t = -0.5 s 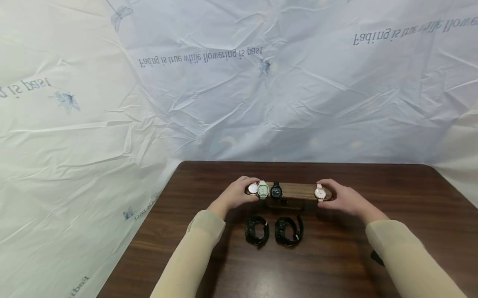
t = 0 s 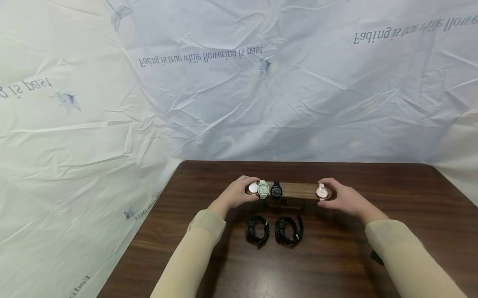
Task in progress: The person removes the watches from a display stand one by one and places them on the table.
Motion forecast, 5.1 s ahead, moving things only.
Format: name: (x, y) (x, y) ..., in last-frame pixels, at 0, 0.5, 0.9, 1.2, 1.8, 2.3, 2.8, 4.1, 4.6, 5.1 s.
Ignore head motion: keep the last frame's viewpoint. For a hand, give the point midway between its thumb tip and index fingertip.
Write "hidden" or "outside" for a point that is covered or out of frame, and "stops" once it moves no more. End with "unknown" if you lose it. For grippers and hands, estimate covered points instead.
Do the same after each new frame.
rose gold watch with cream dial and beige strap: (322, 192) (328, 192) (330, 192) (329, 192) (332, 193) (333, 192) (332, 192) (330, 216) (323, 222) (318, 226)
right hand: (322, 194) (327, 193) (327, 193) (327, 194) (330, 194) (331, 194) (333, 195) (331, 220) (324, 227) (319, 230)

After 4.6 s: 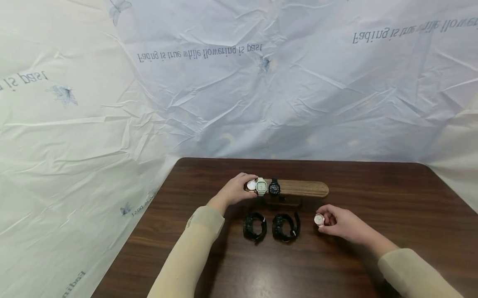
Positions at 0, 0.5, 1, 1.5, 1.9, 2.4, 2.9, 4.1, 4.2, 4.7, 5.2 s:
rose gold watch with cream dial and beige strap: (320, 219) (316, 223) (313, 225) (313, 228) (313, 229) (311, 227) (312, 228) (321, 230) stops
right hand: (321, 224) (317, 227) (315, 228) (315, 231) (314, 232) (313, 231) (313, 232) (311, 206) (310, 203) (308, 193) (307, 188)

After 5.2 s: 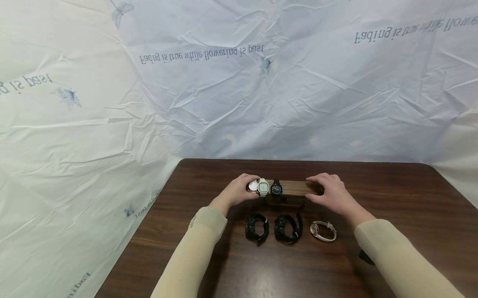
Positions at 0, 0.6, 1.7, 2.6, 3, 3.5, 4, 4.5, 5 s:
round white-dial watch with pale pink strap: (253, 185) (253, 185) (254, 185) (250, 186) (250, 185) (250, 185) (249, 185) (241, 185) (237, 187)
left hand: (261, 188) (262, 188) (261, 189) (257, 188) (257, 188) (257, 188) (257, 187) (250, 187) (245, 188)

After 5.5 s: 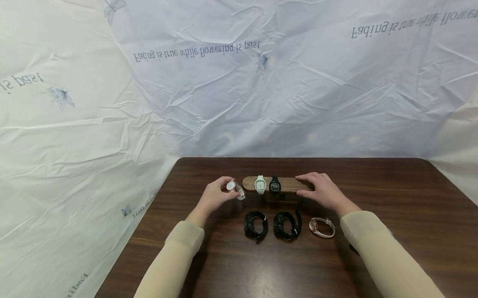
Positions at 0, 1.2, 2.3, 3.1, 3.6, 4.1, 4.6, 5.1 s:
round white-dial watch with pale pink strap: (235, 189) (238, 203) (246, 224) (251, 244) (254, 251) stops
left hand: (238, 188) (238, 201) (245, 226) (248, 246) (249, 254) (250, 259) (249, 256) (245, 232)

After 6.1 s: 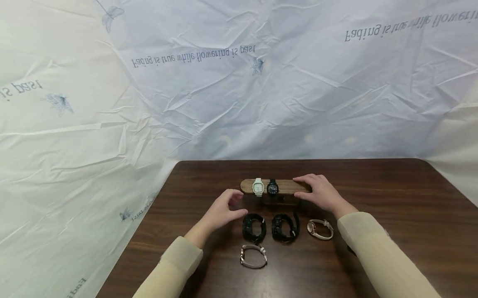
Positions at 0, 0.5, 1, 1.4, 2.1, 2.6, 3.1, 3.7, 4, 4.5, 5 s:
pale mint green square watch: (258, 188) (258, 188) (258, 188) (258, 188) (258, 189) (258, 189) (256, 188) (249, 187) (247, 188) (248, 188) (244, 187)
left hand: (246, 204) (249, 197) (255, 192) (258, 192) (262, 190) (263, 191) (261, 190) (254, 190) (251, 190) (254, 188) (249, 189)

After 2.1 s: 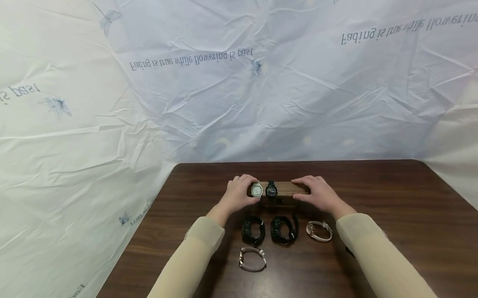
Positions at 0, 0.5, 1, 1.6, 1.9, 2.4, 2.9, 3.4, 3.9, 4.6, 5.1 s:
pale mint green square watch: (256, 190) (257, 191) (255, 190) (247, 189) (245, 190) (247, 190) (243, 189) (243, 190) (239, 190) stops
left hand: (261, 192) (261, 192) (260, 192) (252, 191) (250, 192) (252, 190) (248, 191) (247, 191) (244, 192) (241, 193) (239, 194)

